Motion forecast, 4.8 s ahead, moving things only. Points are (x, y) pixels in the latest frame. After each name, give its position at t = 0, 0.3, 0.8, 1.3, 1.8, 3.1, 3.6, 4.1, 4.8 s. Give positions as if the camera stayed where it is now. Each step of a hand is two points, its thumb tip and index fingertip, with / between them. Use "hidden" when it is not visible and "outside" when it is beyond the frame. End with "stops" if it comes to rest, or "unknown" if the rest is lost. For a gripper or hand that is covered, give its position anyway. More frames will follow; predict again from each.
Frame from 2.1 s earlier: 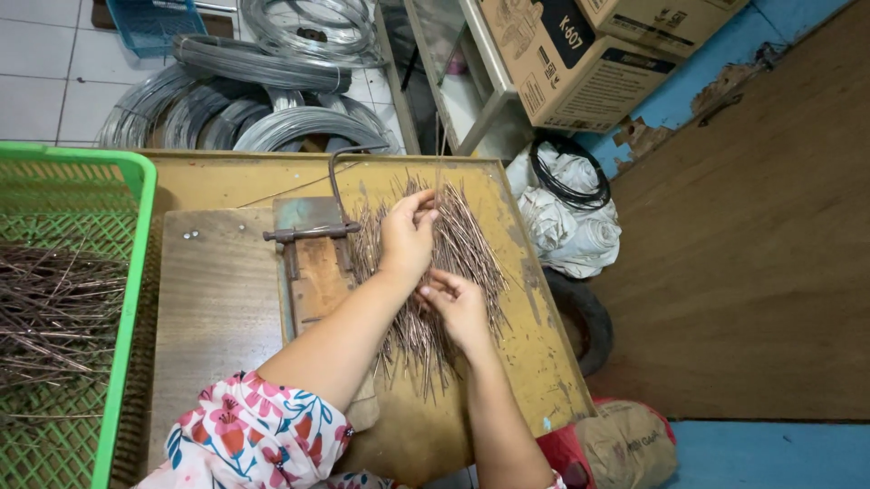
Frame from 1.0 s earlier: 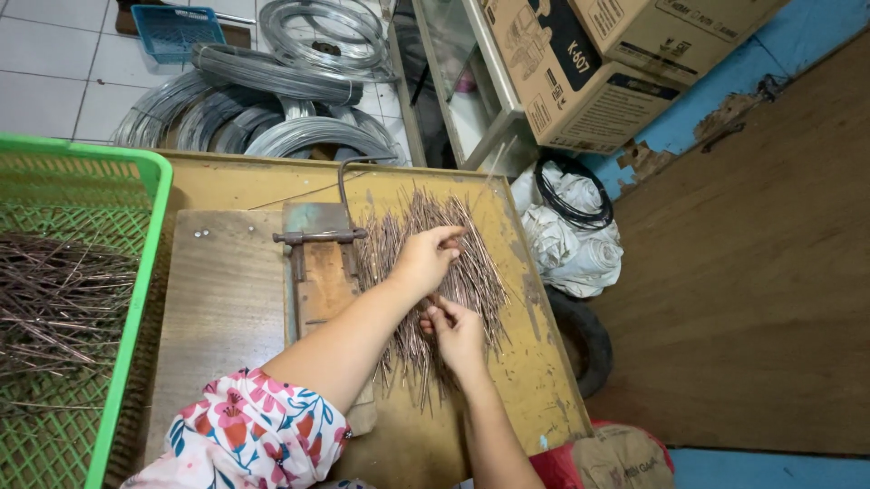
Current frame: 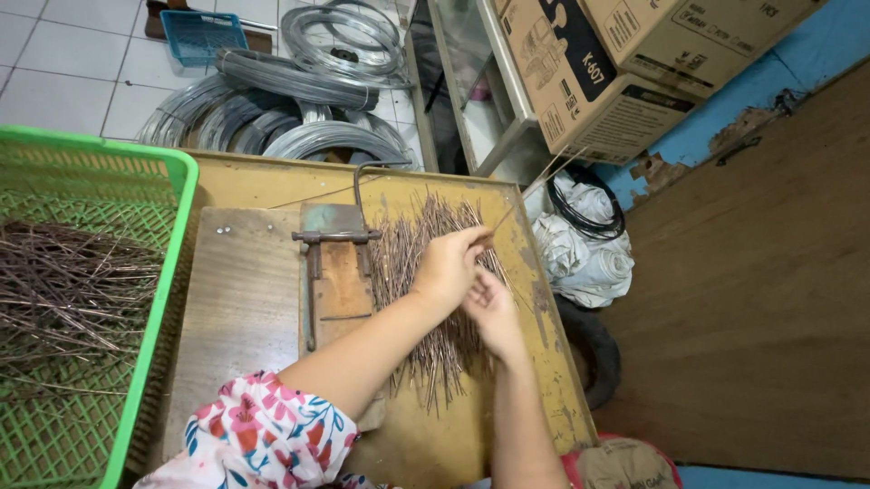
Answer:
thin copper wire pieces: (510, 211) (460, 206) (414, 209) (416, 203) (401, 139) (349, 205) (347, 193) (343, 227) (342, 217)
left hand: (482, 255)/(497, 235) (427, 231)/(445, 211) (384, 246)/(393, 232) (372, 259)/(383, 252) (313, 248)/(313, 226) (350, 283)/(273, 226) (350, 287)/(268, 226) (360, 303)/(280, 236) (360, 324)/(293, 240)
right hand: (452, 299)/(464, 263) (481, 262)/(489, 230) (406, 254)/(410, 219) (376, 253)/(375, 240) (378, 170)/(379, 156) (340, 232)/(338, 223) (337, 208)/(339, 198) (338, 225)/(337, 216) (339, 221)/(338, 214)

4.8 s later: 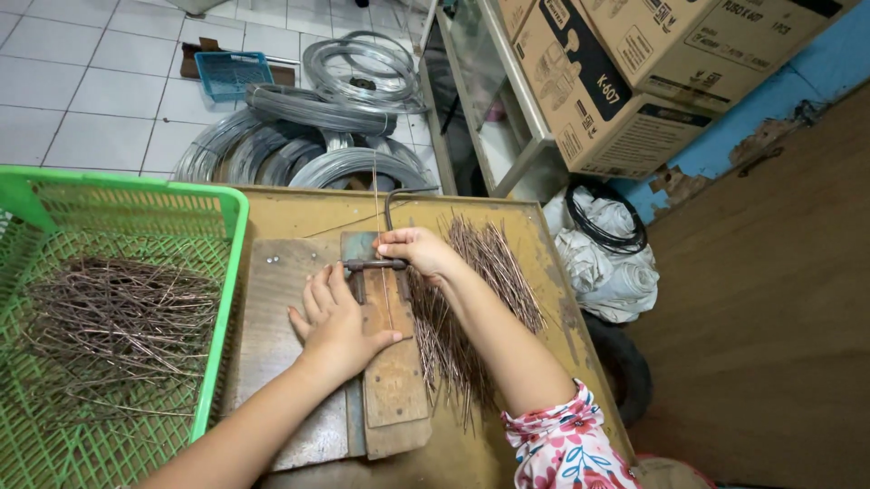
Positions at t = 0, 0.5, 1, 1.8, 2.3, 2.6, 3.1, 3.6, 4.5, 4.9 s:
bent metal lever of the bending jig: (387, 200) (387, 200) (387, 200) (387, 200) (387, 200) (393, 192) (390, 164) (392, 152) (396, 138) (410, 91)
left hand: (400, 343)/(337, 266) (400, 340)/(328, 274) (401, 338)/(330, 277) (389, 207)/(388, 203) (382, 213)/(384, 202) (384, 212)/(388, 200) (383, 211)/(387, 196) (381, 209)/(384, 194) (346, 202)/(394, 235) (337, 211)/(391, 235)
right hand: (375, 246)/(374, 239) (379, 247)/(377, 238) (380, 245)/(381, 233) (378, 246)/(379, 235) (412, 230)/(417, 235) (403, 247)/(406, 253) (390, 236)/(402, 235) (386, 228)/(404, 223) (394, 224)/(396, 230) (408, 195)/(413, 191)

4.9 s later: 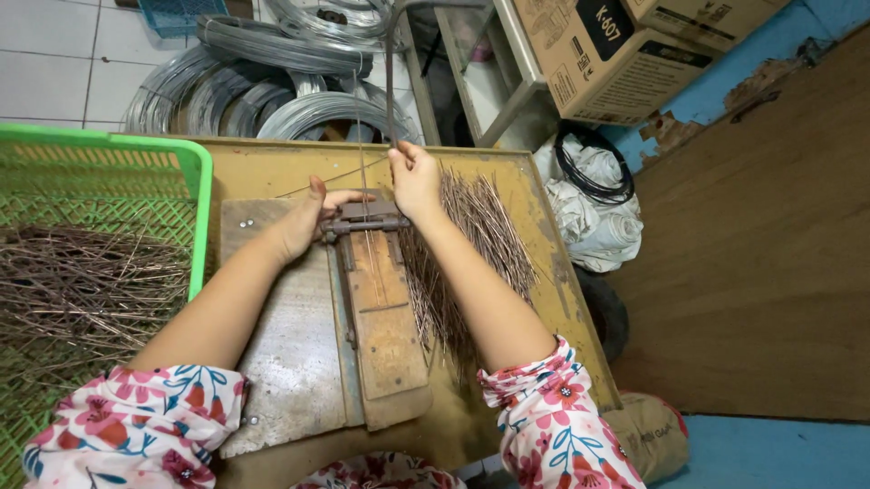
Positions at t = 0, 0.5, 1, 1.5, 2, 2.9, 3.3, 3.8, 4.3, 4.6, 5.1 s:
thin copper wire pieces: (366, 211) (366, 211) (366, 211) (366, 211) (366, 211) (378, 307) (369, 307) (355, 280) (347, 248) (337, 242) (324, 187)
bent metal lever of the bending jig: (390, 24) (433, 97) (428, 82) (452, 180) (463, 300) (456, 243) (411, 19) (365, 139) (367, 153) stops
left hand: (313, 171)/(374, 195) (302, 177)/(365, 200) (313, 183)/(366, 204) (314, 181)/(370, 202) (291, 167)/(343, 173) (373, 287)/(375, 282) (368, 283)/(379, 278) (358, 271)/(371, 264) (342, 240)/(357, 236) (334, 245)/(346, 240) (320, 231)/(329, 220)
right hand: (391, 151)/(397, 145) (406, 158)/(424, 127) (404, 201)/(404, 152) (411, 219)/(419, 194) (409, 235)/(420, 232) (404, 223)/(406, 204) (392, 190)/(398, 167) (387, 213)/(395, 220) (393, 185)/(397, 179) (346, 198)/(337, 176) (343, 141)/(343, 119)

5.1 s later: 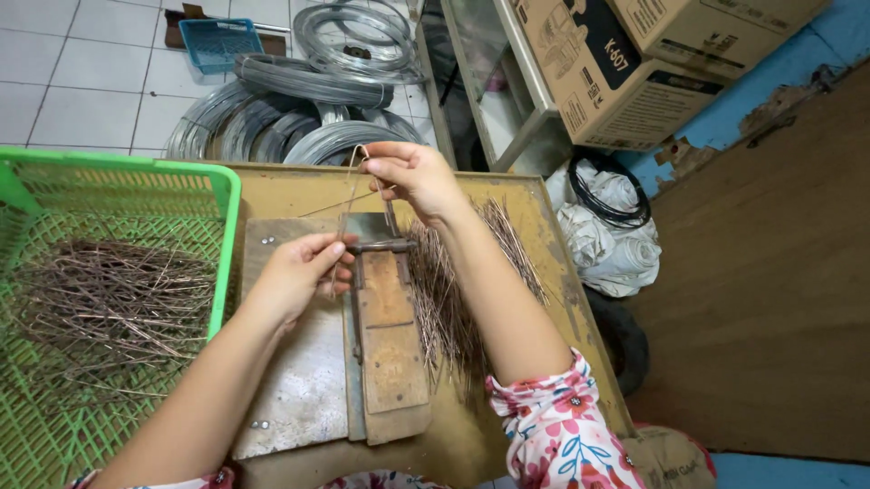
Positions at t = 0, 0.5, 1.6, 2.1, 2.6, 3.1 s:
thin copper wire pieces: (348, 204) (367, 249) (363, 236) (305, 237) (193, 271) (88, 252)
left hand: (342, 246)/(351, 237) (366, 298)/(375, 284) (358, 285)/(367, 274) (337, 293)/(346, 274) (246, 326)/(251, 297) (170, 331)/(99, 311)
right hand: (366, 166)/(367, 146) (401, 177)/(357, 196) (416, 166)/(362, 174) (349, 226)/(345, 205) (255, 266)/(259, 242) (174, 248)/(183, 221)

